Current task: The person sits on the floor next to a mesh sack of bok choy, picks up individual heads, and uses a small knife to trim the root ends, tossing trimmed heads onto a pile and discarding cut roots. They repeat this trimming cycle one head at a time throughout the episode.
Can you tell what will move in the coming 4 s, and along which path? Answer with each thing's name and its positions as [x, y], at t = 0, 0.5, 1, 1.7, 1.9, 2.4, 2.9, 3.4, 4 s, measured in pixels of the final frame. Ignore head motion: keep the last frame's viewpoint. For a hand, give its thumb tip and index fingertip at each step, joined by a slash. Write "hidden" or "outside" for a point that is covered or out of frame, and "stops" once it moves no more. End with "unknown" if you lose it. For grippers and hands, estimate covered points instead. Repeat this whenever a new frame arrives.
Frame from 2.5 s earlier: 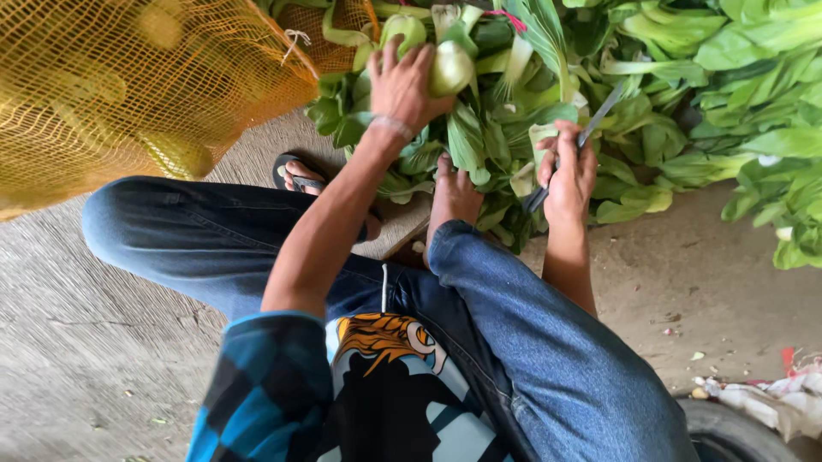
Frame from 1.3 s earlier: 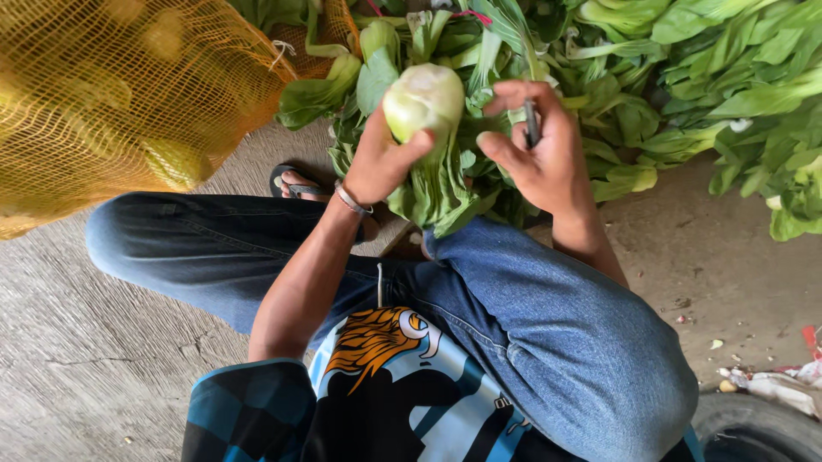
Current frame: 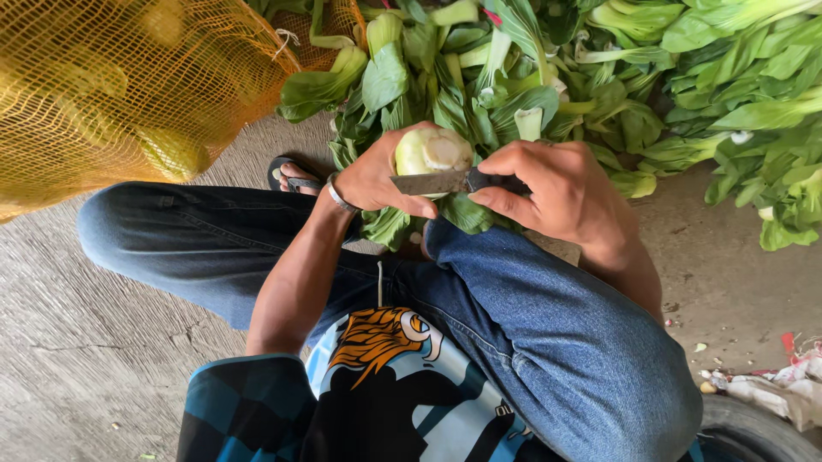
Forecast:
small knife: [460, 181] [480, 178] [594, 140] [741, 90] [618, 114] [601, 105] [448, 163] [450, 176] [454, 171]
bok choy head: [433, 160] [429, 186] [425, 147] [756, 5] stops
bok choy head: [384, 62] [384, 62] [384, 62] [384, 62] [391, 62] [369, 103] [417, 117] [416, 133] [425, 142]
left hand: [432, 219]/[454, 151] [435, 243]/[460, 176] [435, 140]/[439, 104] [398, 34]/[380, 32] [393, 35]/[365, 31] [368, 82]/[370, 70] [444, 161]/[404, 82] [442, 177]/[405, 87] [447, 186]/[414, 102]
right hand: [475, 196]/[491, 169] [496, 169]/[507, 154] [468, 153]/[459, 124] [807, 55]/[770, 36] [645, 77]/[627, 75] [587, 101]/[577, 89] [459, 172]/[478, 147] [455, 191]/[475, 161] [455, 188]/[477, 158]

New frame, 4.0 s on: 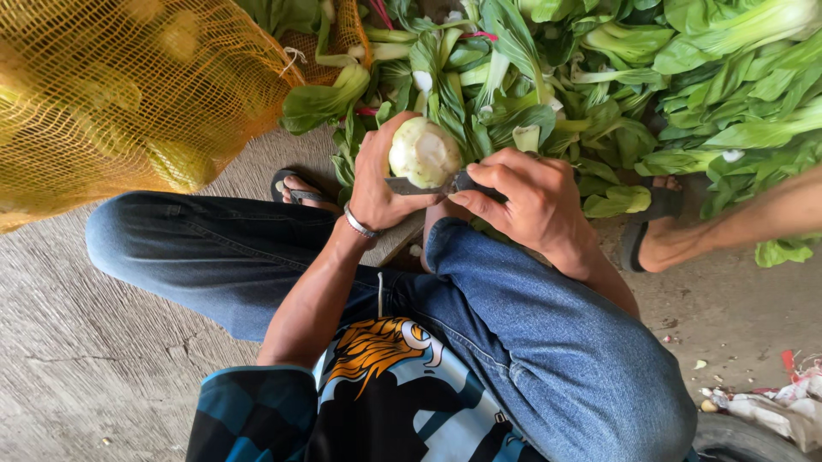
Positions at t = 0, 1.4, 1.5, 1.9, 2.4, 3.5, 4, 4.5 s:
small knife: [452, 182] [524, 125] [519, 158] [492, 167] hidden [525, 145] [511, 129] [463, 185]
bok choy head: [425, 154] [436, 208] [434, 187] [448, 169] [483, 167] hidden hidden hidden
bok choy head: [326, 100] [326, 100] [326, 100] [326, 100] [326, 100] [323, 112] [390, 120] [421, 151]
left hand: [446, 197]/[415, 117] [446, 250]/[447, 170] [447, 226]/[443, 150] [465, 213]/[445, 129] [435, 167]/[423, 141] [349, 84]/[337, 57] [406, 130]/[394, 65] [431, 195]/[421, 122]
right hand: [453, 198]/[474, 171] [520, 145]/[532, 132] [499, 172]/[499, 144] [469, 216]/[464, 141] [482, 163]/[489, 136] [497, 144]/[505, 126] [486, 146]/[510, 120] [464, 198]/[490, 168]

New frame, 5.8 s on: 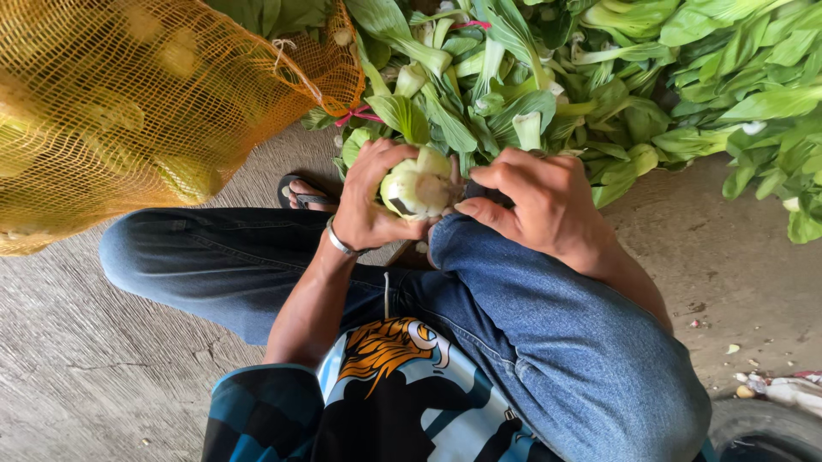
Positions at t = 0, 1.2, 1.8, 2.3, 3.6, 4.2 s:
small knife: [462, 190] [503, 155] [456, 159] hidden [569, 119] [557, 104]
bok choy head: [416, 185] [425, 181] [439, 195] [466, 171] hidden hidden
bok choy head: hidden hidden [266, 4] [266, 4] [254, 20] [277, 10]
left hand: [433, 220]/[419, 154] [438, 217]/[430, 148] [428, 194]/[411, 134] [377, 131]/[343, 112] [290, 72]/[242, 63] [313, 60]/[244, 41]
right hand: [456, 208]/[478, 179] [475, 180]/[484, 133] [446, 193]/[454, 168] [512, 117]/[508, 137] [559, 110]/[548, 104] [545, 104]/[539, 91]

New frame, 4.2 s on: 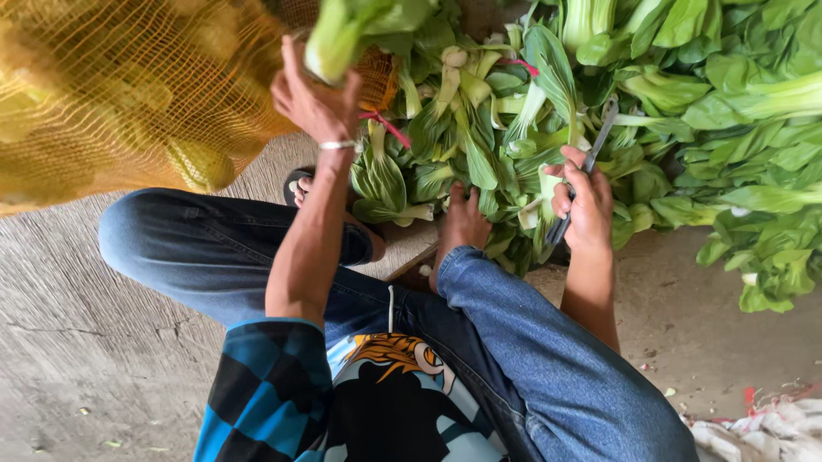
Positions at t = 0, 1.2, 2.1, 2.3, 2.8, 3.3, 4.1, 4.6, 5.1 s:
small knife: [584, 169] [556, 197] [514, 235] [500, 252] [486, 267] [489, 266] [580, 197] [614, 172] [684, 161]
bok choy head: [344, 33] [540, 240] [530, 262] [528, 281] [520, 297] [518, 306] [473, 222] [687, 108] hidden
left hand: [351, 67]/[287, 38] [480, 218]/[492, 142] [471, 256]/[479, 190] [469, 273]/[485, 209] [463, 283]/[484, 231] [462, 293]/[481, 245] [442, 177]/[441, 160] [425, 183]/[428, 172] [445, 144]/[434, 130]
right hand: [573, 168]/[568, 152] [523, 218]/[546, 185] [524, 243]/[536, 222] [505, 272]/[531, 244] [499, 281]/[518, 255] [501, 269]/[521, 244] [467, 201]/[453, 198] [466, 198]/[470, 183] [701, 149]/[683, 130]

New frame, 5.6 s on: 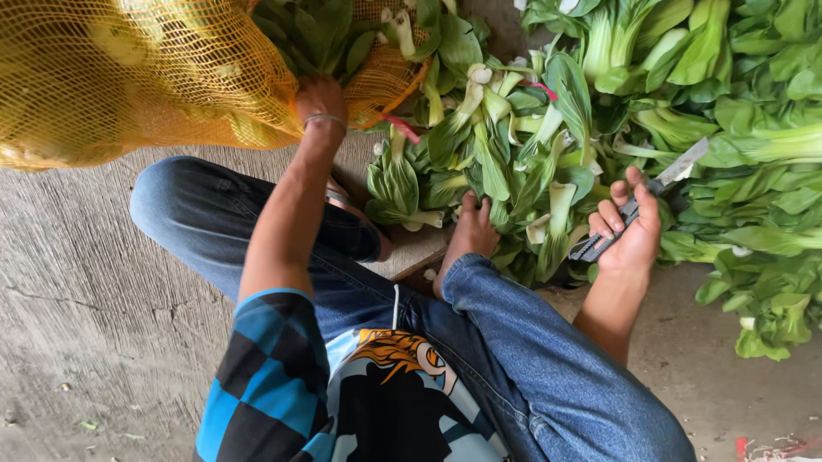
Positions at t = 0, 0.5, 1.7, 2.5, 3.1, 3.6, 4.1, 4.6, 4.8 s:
small knife: [640, 199] [626, 202] [583, 219] [630, 183] [514, 235] [515, 228] [508, 241] [596, 180] [541, 184]
bok choy head: [316, 45] [320, 36] [480, 143] [503, 190] [487, 172] [488, 180] [484, 197] [470, 212] [476, 226]
left hand: [334, 79]/[329, 75] [326, 102]/[326, 76] [501, 191]/[473, 93] [500, 221]/[494, 153] [493, 199]/[468, 137] [499, 206]/[476, 150] [490, 212]/[464, 175] [495, 237]/[461, 171] [471, 194]/[481, 162]
right hand: [641, 188]/[632, 175] [627, 187]/[619, 175] [552, 233]/[601, 195] [595, 199]/[591, 172] [533, 250]/[555, 234] [520, 247]/[545, 230] [512, 256]/[534, 242] [586, 193]/[599, 184] [517, 210]/[515, 170]

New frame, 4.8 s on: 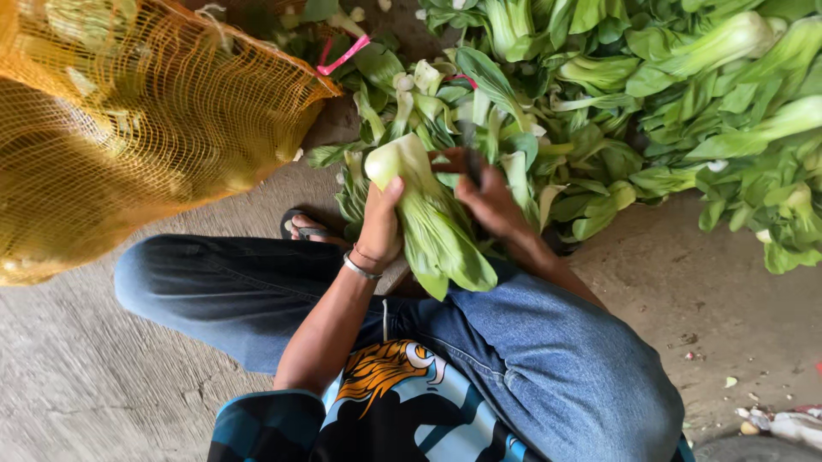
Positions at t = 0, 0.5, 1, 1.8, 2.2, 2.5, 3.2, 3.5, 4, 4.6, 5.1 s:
small knife: [471, 154] [481, 232] [643, 137] [586, 164] [582, 156] [526, 150] [459, 197] [454, 205] [516, 154] [488, 175] [616, 114]
bok choy head: [421, 209] [444, 185] hidden hidden hidden hidden hidden hidden hidden hidden hidden
bok choy head: hidden hidden [346, 90] [334, 85] [318, 55] [371, 97] [436, 171] [450, 181] [441, 187] [469, 208] hidden
left hand: [401, 179]/[409, 152] [383, 210]/[390, 198] [395, 192]/[399, 189] [340, 124]/[314, 117] [325, 81]/[301, 65] [368, 88]/[346, 45] [457, 198]/[435, 160] [453, 203]/[445, 170] [449, 213]/[441, 174] [398, 237]/[392, 175] [379, 155]/[362, 130]
right hand: [455, 183]/[447, 151] [436, 207]/[435, 193] [581, 143]/[575, 120] [590, 149]/[578, 143] [581, 145]/[570, 134] [509, 167]/[497, 150] [462, 206]/[484, 181] [458, 214]/[480, 191] [510, 160]/[520, 151] [487, 175]/[487, 166] [603, 105]/[605, 96]

